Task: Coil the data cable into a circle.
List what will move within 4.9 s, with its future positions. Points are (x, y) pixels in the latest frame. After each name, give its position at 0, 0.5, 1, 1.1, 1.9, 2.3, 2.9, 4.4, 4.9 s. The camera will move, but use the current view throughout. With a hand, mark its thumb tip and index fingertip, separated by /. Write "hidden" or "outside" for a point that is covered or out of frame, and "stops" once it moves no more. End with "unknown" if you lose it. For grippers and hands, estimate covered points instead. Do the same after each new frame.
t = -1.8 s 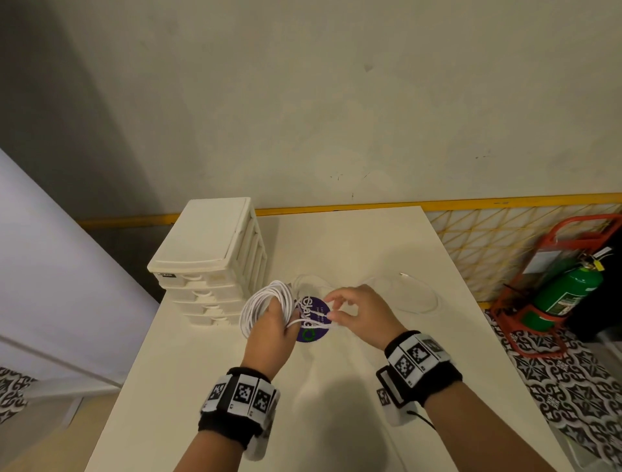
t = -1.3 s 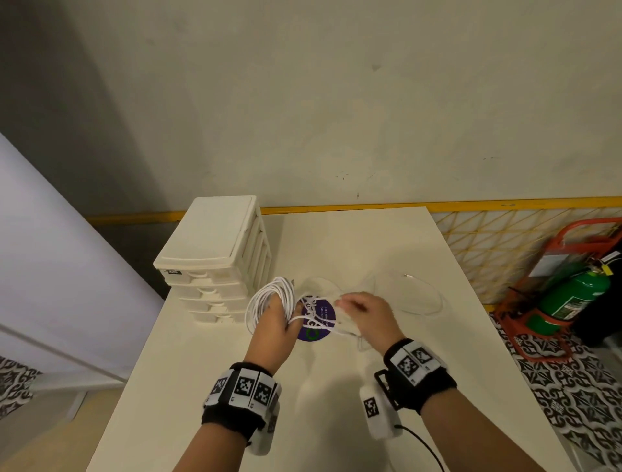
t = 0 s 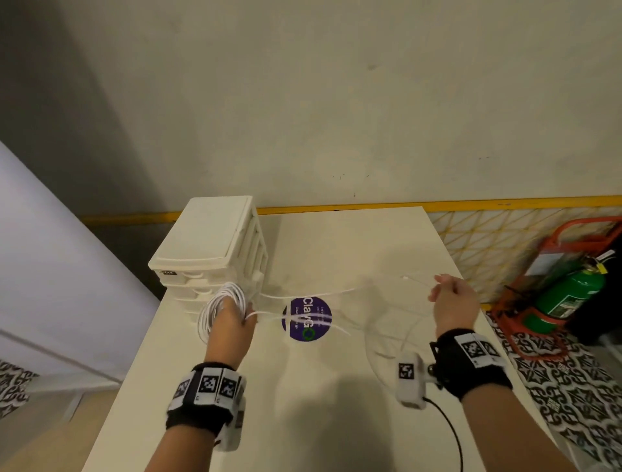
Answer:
white data cable bundle: (222, 307) (285, 296) (258, 299) (260, 301) (268, 315) (243, 307) (276, 285) (312, 316) (298, 256)
left hand: (253, 309)/(242, 310) (307, 309)/(302, 286) (286, 302)/(279, 308) (290, 303)/(276, 310) (293, 309)/(286, 323) (275, 314)/(260, 314) (299, 282)/(287, 292) (323, 292)/(329, 325) (276, 224)/(285, 239)
right hand: (444, 281)/(431, 278) (316, 296)/(311, 298) (406, 282)/(407, 278) (391, 284)/(404, 270) (368, 303)/(364, 304) (432, 289)/(428, 289) (308, 325)/(302, 299) (365, 259)/(352, 256) (365, 268)/(354, 262)

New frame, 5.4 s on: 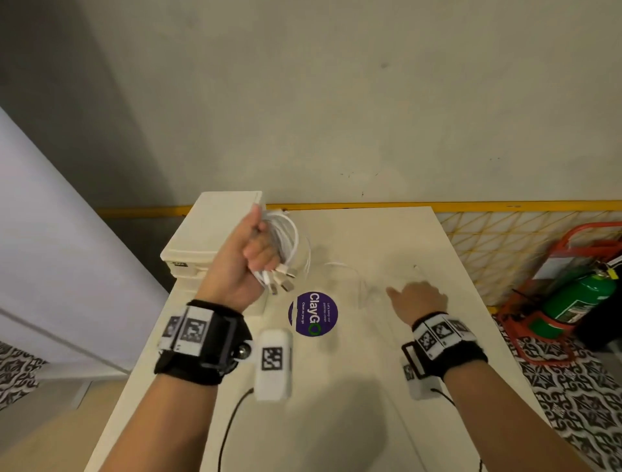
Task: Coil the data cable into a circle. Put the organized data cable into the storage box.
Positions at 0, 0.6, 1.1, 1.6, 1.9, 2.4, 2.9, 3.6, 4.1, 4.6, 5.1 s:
white data cable bundle: (279, 245) (254, 206) (337, 271) (259, 211) (306, 273) (351, 289) (361, 294) (323, 283) (272, 254) (333, 306) (285, 300)
left hand: (254, 209)/(261, 229) (263, 187)/(268, 196) (337, 256)/(335, 279) (281, 201)/(289, 213) (336, 270)/(325, 294) (359, 270)/(354, 305) (377, 275)/(397, 271) (310, 229)/(325, 257) (304, 238)/(307, 270) (356, 318)/(339, 326) (306, 294)/(284, 310)
right hand: (390, 285)/(411, 288) (316, 310)/(302, 306) (365, 256)/(353, 249) (331, 315)/(316, 311) (336, 288)/(330, 286) (366, 271)/(352, 244) (354, 312)/(344, 295) (373, 299)/(364, 284) (332, 327)/(318, 322) (338, 288)/(321, 288) (285, 263)/(280, 268)

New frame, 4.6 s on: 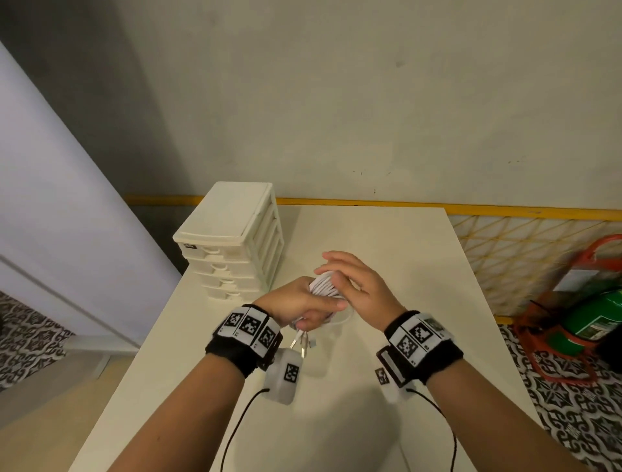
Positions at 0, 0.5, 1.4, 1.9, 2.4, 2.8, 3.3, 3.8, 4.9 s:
white data cable bundle: (326, 291) (286, 283) (181, 266) (184, 249) (190, 257) (191, 257) (186, 257) (186, 253) (231, 296)
translucent white plastic drawer: (233, 295) (233, 295) (233, 295) (233, 295) (227, 287) (230, 286) (219, 294) (213, 297) (219, 306)
left hand: (346, 304)/(330, 311) (301, 278)/(278, 291) (171, 229)/(159, 249) (184, 211)/(196, 224) (190, 219)/(200, 229) (192, 220)/(201, 225) (188, 223)/(195, 236) (186, 222)/(194, 236) (221, 255)/(222, 281)
right hand: (332, 274)/(317, 273) (284, 248)/(279, 252) (224, 244)/(225, 244) (244, 259)/(260, 249) (234, 285)/(236, 279) (228, 294)/(231, 286) (207, 319)/(212, 321) (203, 332)/(207, 335) (229, 275)/(242, 271)

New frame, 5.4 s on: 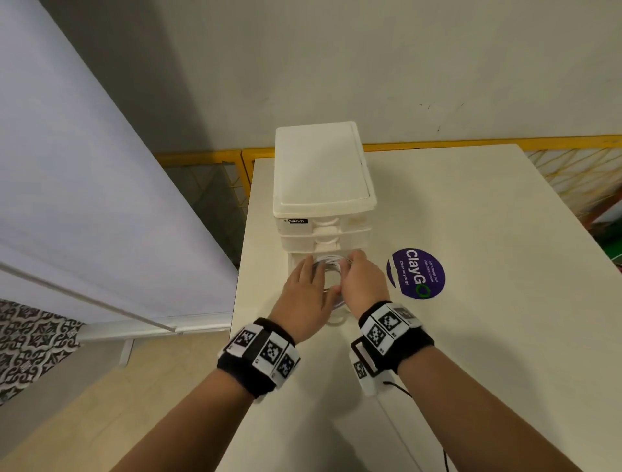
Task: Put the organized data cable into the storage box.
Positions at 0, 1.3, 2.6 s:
white data cable bundle: (331, 275) (339, 269) (324, 256)
translucent white plastic drawer: (333, 297) (339, 290) (325, 266)
left hand: (339, 285)/(327, 261) (335, 284)/(335, 274) (301, 196)/(276, 175)
right hand: (345, 257)/(348, 258) (352, 294)/(368, 230) (335, 273)/(377, 220)

